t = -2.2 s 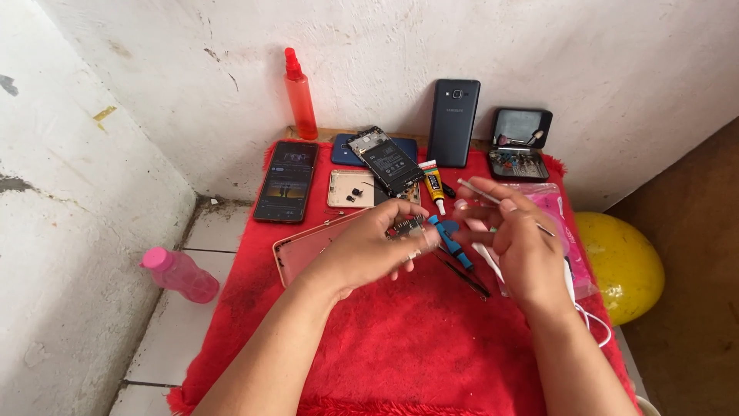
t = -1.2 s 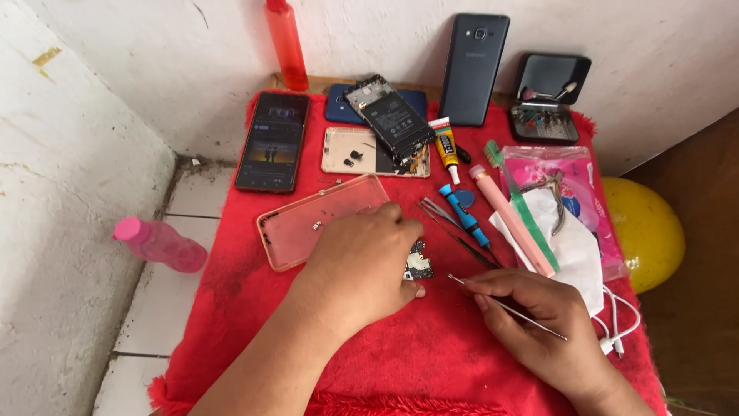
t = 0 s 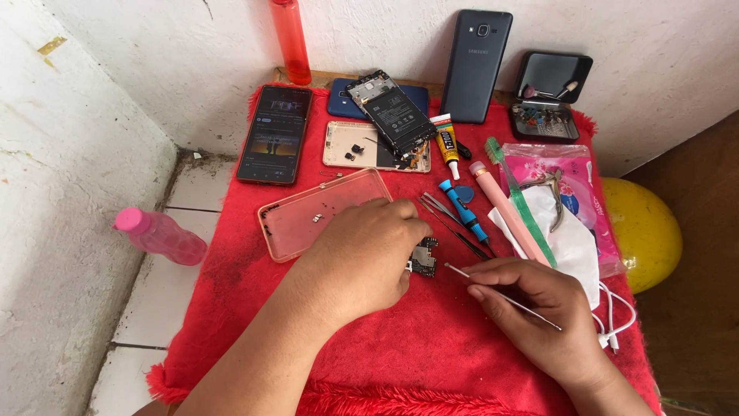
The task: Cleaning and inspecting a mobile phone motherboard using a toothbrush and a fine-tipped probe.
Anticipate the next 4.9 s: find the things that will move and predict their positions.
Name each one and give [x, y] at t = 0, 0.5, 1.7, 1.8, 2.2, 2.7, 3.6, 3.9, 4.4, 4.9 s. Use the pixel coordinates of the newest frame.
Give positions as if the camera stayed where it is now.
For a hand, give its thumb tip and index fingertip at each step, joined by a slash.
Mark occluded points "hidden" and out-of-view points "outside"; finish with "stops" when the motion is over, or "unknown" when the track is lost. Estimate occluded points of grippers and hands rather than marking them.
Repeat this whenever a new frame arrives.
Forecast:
small phone motherboard: [419, 258] [416, 264] [423, 273] [424, 273] [422, 273] [417, 267] stops
left hand: [400, 269]/[423, 242] [401, 276]/[421, 247] [426, 306]/[404, 244] [428, 306]/[404, 245] [425, 304]/[406, 244] [395, 274]/[413, 215] [406, 267]/[405, 231] [424, 312]/[399, 245] [413, 313]/[405, 232] [371, 250]/[394, 234]
right hand: [473, 294]/[470, 280] [466, 301]/[467, 295] [461, 303]/[469, 304] [463, 302]/[469, 304] [463, 302]/[473, 305] stops

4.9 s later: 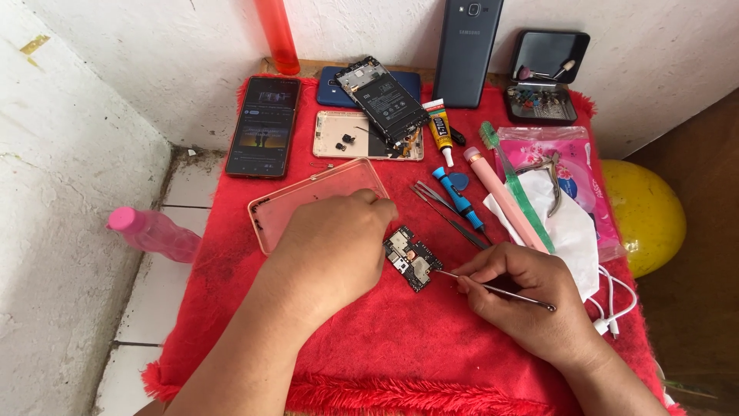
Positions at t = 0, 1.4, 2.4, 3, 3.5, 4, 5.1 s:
left hand: [364, 242]/[387, 224] [387, 247]/[397, 204] [424, 294]/[396, 237] [424, 296]/[400, 236] stops

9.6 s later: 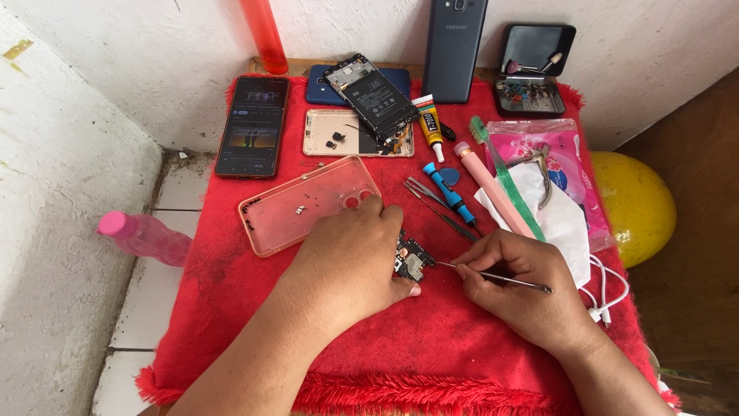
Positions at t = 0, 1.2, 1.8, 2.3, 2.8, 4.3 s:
thin metal probe: [492, 275] [491, 278] [489, 279] [491, 277] [491, 274] [599, 206]
left hand: [417, 292]/[390, 232] [415, 293]/[394, 230] [415, 293]/[392, 231] [416, 292]/[393, 231] [416, 294]/[395, 232] [418, 215]/[444, 212]
right hand: [459, 272]/[470, 280] [458, 275]/[472, 280] [457, 276]/[470, 282] [457, 274]/[469, 281] [456, 272]/[465, 275] [592, 182]/[579, 208]

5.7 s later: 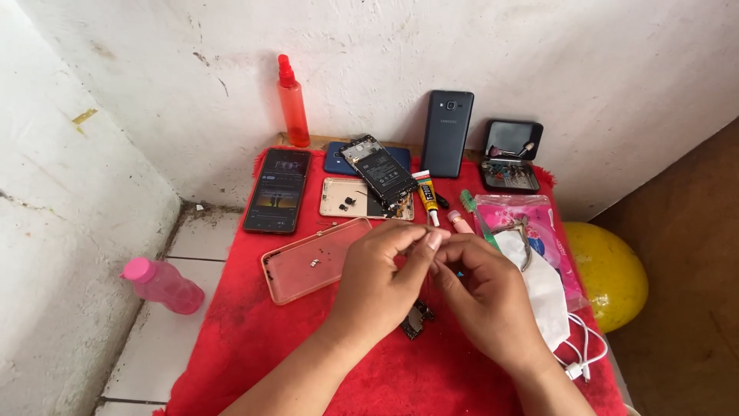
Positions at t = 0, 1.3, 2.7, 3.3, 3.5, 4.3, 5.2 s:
thin metal probe: [434, 259] [414, 262] [409, 259] [401, 262] [403, 255] [397, 264] [403, 230]
green toothbrush: [483, 228] [485, 230] [495, 208] [490, 225] [485, 220] [477, 223] [482, 216]
left hand: [436, 235]/[443, 232] [427, 229]/[432, 203] [422, 226]/[422, 206] [416, 220]/[421, 206] [420, 225]/[426, 214] [415, 221]/[420, 219] [414, 221]/[416, 216]
right hand: [430, 265]/[426, 264] [498, 239]/[502, 234] [504, 216]/[508, 220] [502, 226]/[504, 229] [488, 222]/[496, 226] [478, 227]/[487, 228] [483, 221]/[495, 221]

